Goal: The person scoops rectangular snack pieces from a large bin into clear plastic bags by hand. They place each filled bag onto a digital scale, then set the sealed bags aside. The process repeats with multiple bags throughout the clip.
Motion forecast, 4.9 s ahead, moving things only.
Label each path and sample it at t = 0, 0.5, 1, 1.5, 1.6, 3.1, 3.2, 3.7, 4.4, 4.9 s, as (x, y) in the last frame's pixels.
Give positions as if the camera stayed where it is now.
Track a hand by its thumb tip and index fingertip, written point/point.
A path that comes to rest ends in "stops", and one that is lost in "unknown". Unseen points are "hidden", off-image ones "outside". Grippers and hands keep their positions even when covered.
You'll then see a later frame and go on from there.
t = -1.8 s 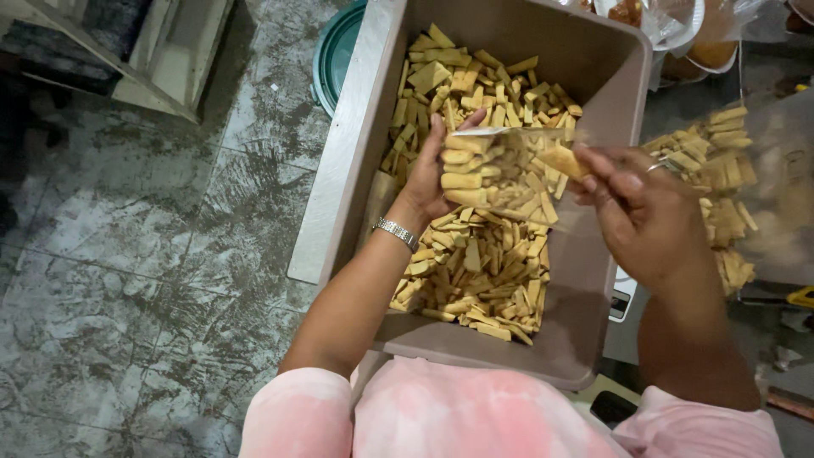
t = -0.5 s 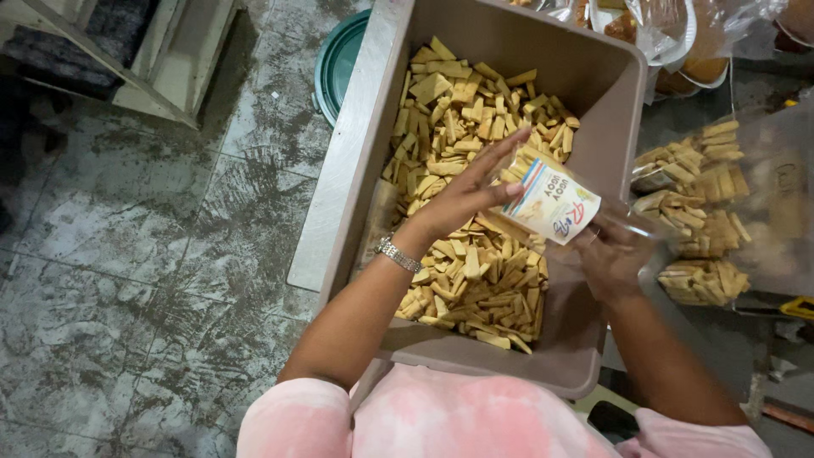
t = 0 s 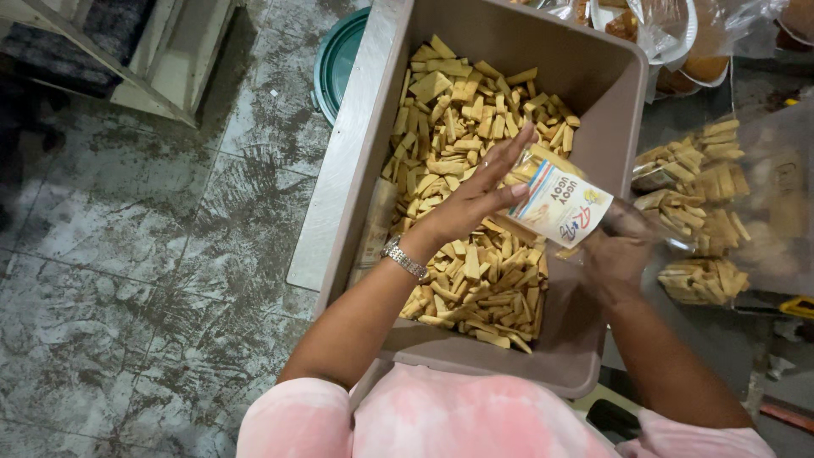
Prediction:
clear labeled bag of snack pieces: (555, 204) (555, 208) (561, 215) (553, 206) (553, 208) (572, 228) (578, 232) (532, 201) (504, 149) (511, 163)
few yellow rectangular snack pieces: hidden hidden hidden (626, 245) (622, 247) (592, 280) (587, 286) (568, 238) (607, 173) (586, 143)
left hand: (529, 190)/(531, 126) (530, 194)/(535, 131) (532, 201)/(538, 132) (515, 185)/(527, 128) (513, 186)/(528, 126) (546, 217)/(561, 178) (551, 229)/(570, 184) (495, 156)/(514, 161) (460, 134)/(498, 160) (475, 141)/(518, 176)
right hand: (579, 219)/(587, 206) (595, 227)/(595, 213) (593, 230)/(602, 219) (644, 233)/(630, 239) (629, 232)/(613, 229) (604, 239)/(578, 225) (606, 239)/(575, 226) (607, 228)/(577, 219) (637, 174)/(640, 152) (566, 166)/(558, 151)

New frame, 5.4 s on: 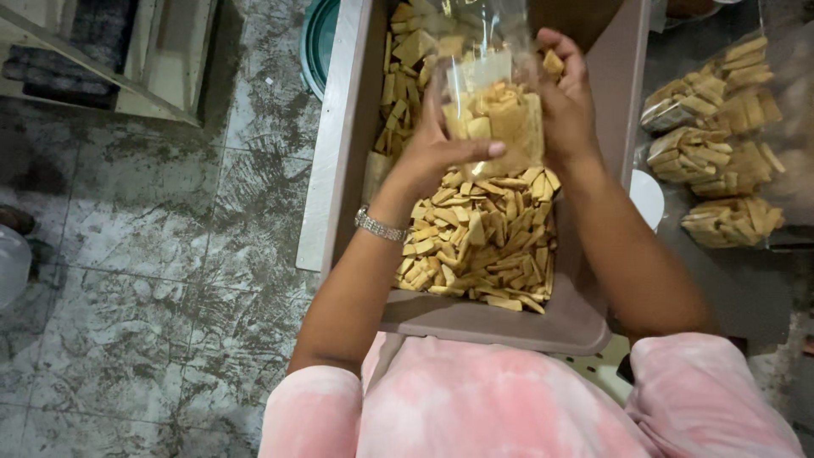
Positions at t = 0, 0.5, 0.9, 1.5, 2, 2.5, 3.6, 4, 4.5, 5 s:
clear labeled bag of snack pieces: (493, 108) (401, 59) (390, 61) (388, 65) (396, 63) (403, 65) (458, 71) (460, 86) (460, 85) (392, 38)
left hand: (496, 154)/(442, 65) (431, 109)/(364, 44) (418, 104)/(349, 43) (417, 104)/(345, 44) (424, 104)/(351, 41) (430, 106)/(355, 43) (455, 137)/(409, 56) (463, 149)/(421, 61) (460, 148)/(423, 63) (425, 98)/(357, 35)
right hand: (534, 64)/(549, 38) (472, 156)/(460, 137) (472, 116)/(476, 95) (452, 168)/(449, 164) (420, 116)/(423, 120) (420, 195)/(428, 170) (489, 56)/(482, 7) (481, 100)/(467, 53) (481, 67)/(472, 42) (497, 23)/(497, 22)

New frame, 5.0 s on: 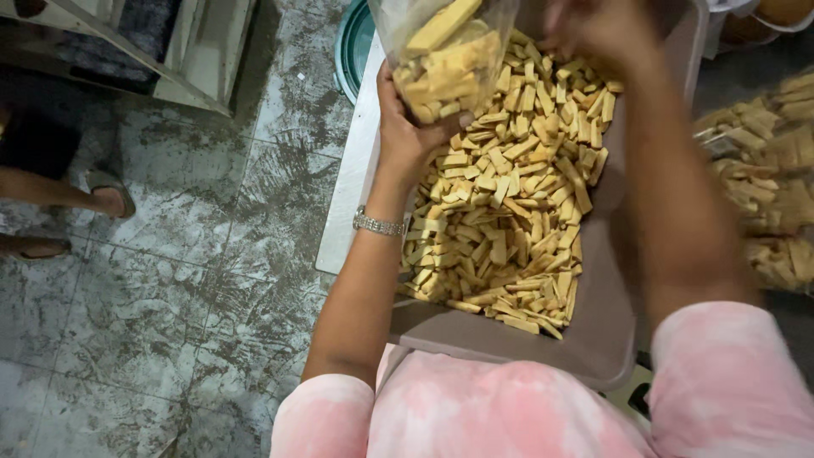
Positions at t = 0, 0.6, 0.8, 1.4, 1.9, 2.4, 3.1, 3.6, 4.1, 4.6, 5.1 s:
clear labeled bag of snack pieces: (445, 57) (478, 61) (490, 66) (505, 87) (512, 83) (525, 94) (647, 161) (714, 226) (705, 240) stops
left hand: (473, 119)/(410, 52) (483, 129)/(422, 59) (491, 135)/(432, 62) (504, 159)/(458, 75) (505, 154)/(449, 74) (512, 163)/(468, 81) (526, 216)/(526, 108) (516, 197)/(524, 118) (504, 192)/(504, 121) (510, 194)/(507, 127) (490, 190)/(497, 132)
right hand: (549, 43)/(549, 42) (516, 104)/(529, 59) (555, 84)/(553, 56) (562, 71)/(542, 33) (545, 139)/(558, 128) (636, 56)/(652, 8) (750, 160)/(735, 147) (750, 245)/(759, 230) outside outside (596, 225)/(579, 218)

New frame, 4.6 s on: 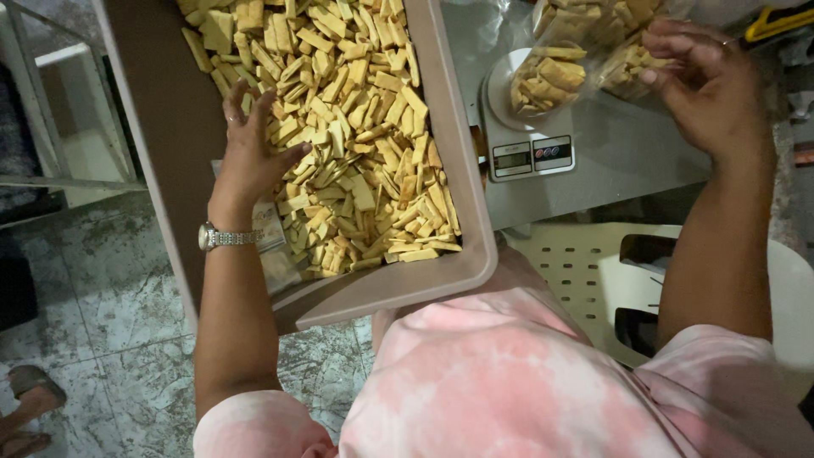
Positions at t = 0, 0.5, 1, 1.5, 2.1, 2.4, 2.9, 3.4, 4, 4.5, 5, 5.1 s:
left hand: (313, 148)/(271, 88) (303, 152)/(272, 96) (294, 155)/(259, 98) (288, 156)/(250, 98) (299, 158)/(269, 102) (299, 159)/(270, 104) (299, 161)/(270, 104) (297, 158)/(277, 105) (228, 137)/(238, 87) (227, 144)/(235, 83) (253, 109)/(248, 107) (250, 103)/(237, 121)
right hand: (647, 76)/(654, 43) (417, 133)/(403, 133) (391, 138)/(381, 122) (369, 136)/(356, 120) (572, 76)/(585, 66) (575, 55)/(588, 26) (618, 18)/outside (563, 59)/(565, 31) (362, 125)/(362, 120) (584, 22)/outside (600, 63)/(608, 42) (601, 64)/(612, 41)

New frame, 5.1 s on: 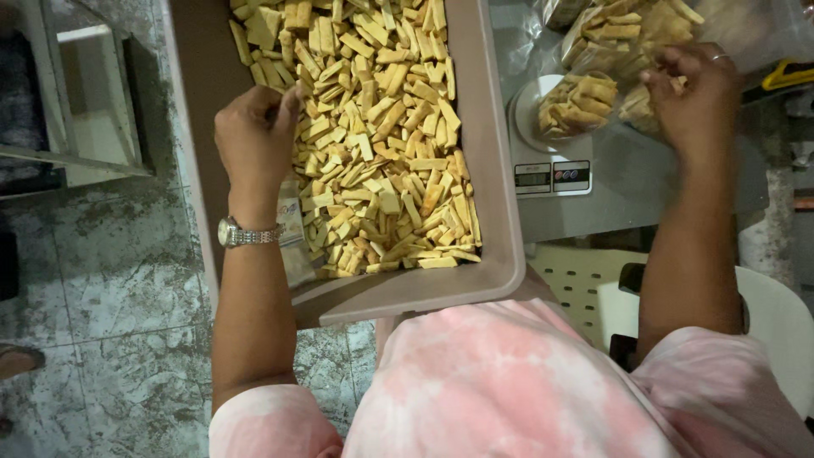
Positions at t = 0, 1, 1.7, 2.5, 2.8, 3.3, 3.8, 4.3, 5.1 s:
clear labeled bag of snack pieces: (577, 103) (577, 103) (692, 178) (631, 158) stops
empty clear labeled plastic bag: hidden hidden hidden hidden hidden hidden (332, 137) (342, 144) (348, 165)
left hand: (299, 90)/(283, 108) (283, 106)/(229, 52) (299, 113)/(247, 60) (195, 79)/(204, 101) (182, 76)/(199, 91) (221, 67)/(222, 65) (304, 74)/(305, 61) (249, 69)/(293, 115) (264, 67)/(302, 100)
right hand: (646, 81)/(658, 59) (616, 141)/(634, 102) (742, 166)/(750, 169) (458, 133)/(449, 102) (302, 176)/(267, 142) (305, 148)/(302, 142) (323, 51)/(335, 63) (288, 109)/(322, 116) (283, 102)/(322, 118)

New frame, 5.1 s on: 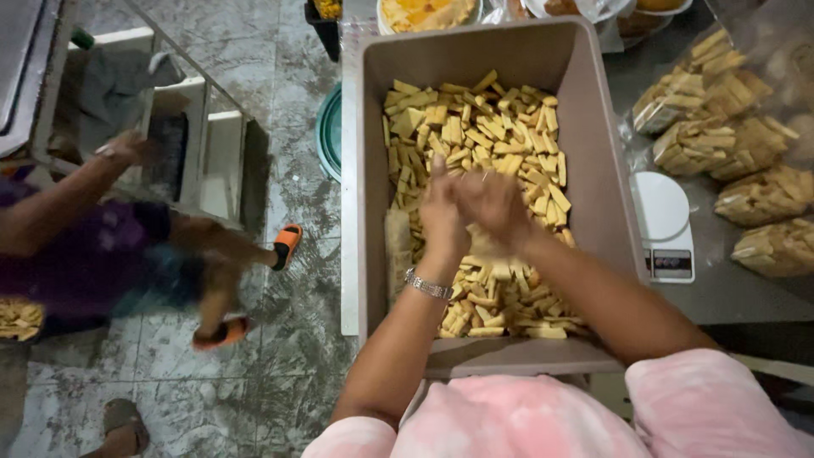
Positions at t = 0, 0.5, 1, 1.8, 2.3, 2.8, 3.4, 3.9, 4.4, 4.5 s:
empty clear labeled plastic bag: (491, 242) (504, 227) (515, 222) (508, 217) (458, 175) (475, 151) (471, 153) (504, 208) (479, 242) (479, 243)
left hand: (439, 160)/(460, 187) (490, 186)/(493, 197) (501, 191)/(507, 206) (499, 201)/(503, 203) (473, 186)/(472, 183) (449, 177)/(450, 171) (482, 210)/(508, 162) (441, 170)/(433, 150) (423, 164)/(437, 166) (421, 161)/(436, 164)
right hand: (450, 187)/(472, 202) (501, 152)/(518, 179) (507, 148)/(525, 177) (496, 151)/(518, 180) (478, 175)/(478, 169) (496, 164)/(496, 161) (471, 186)/(454, 162) (464, 178)/(444, 180) (436, 243)/(427, 235) (437, 233)/(426, 236)

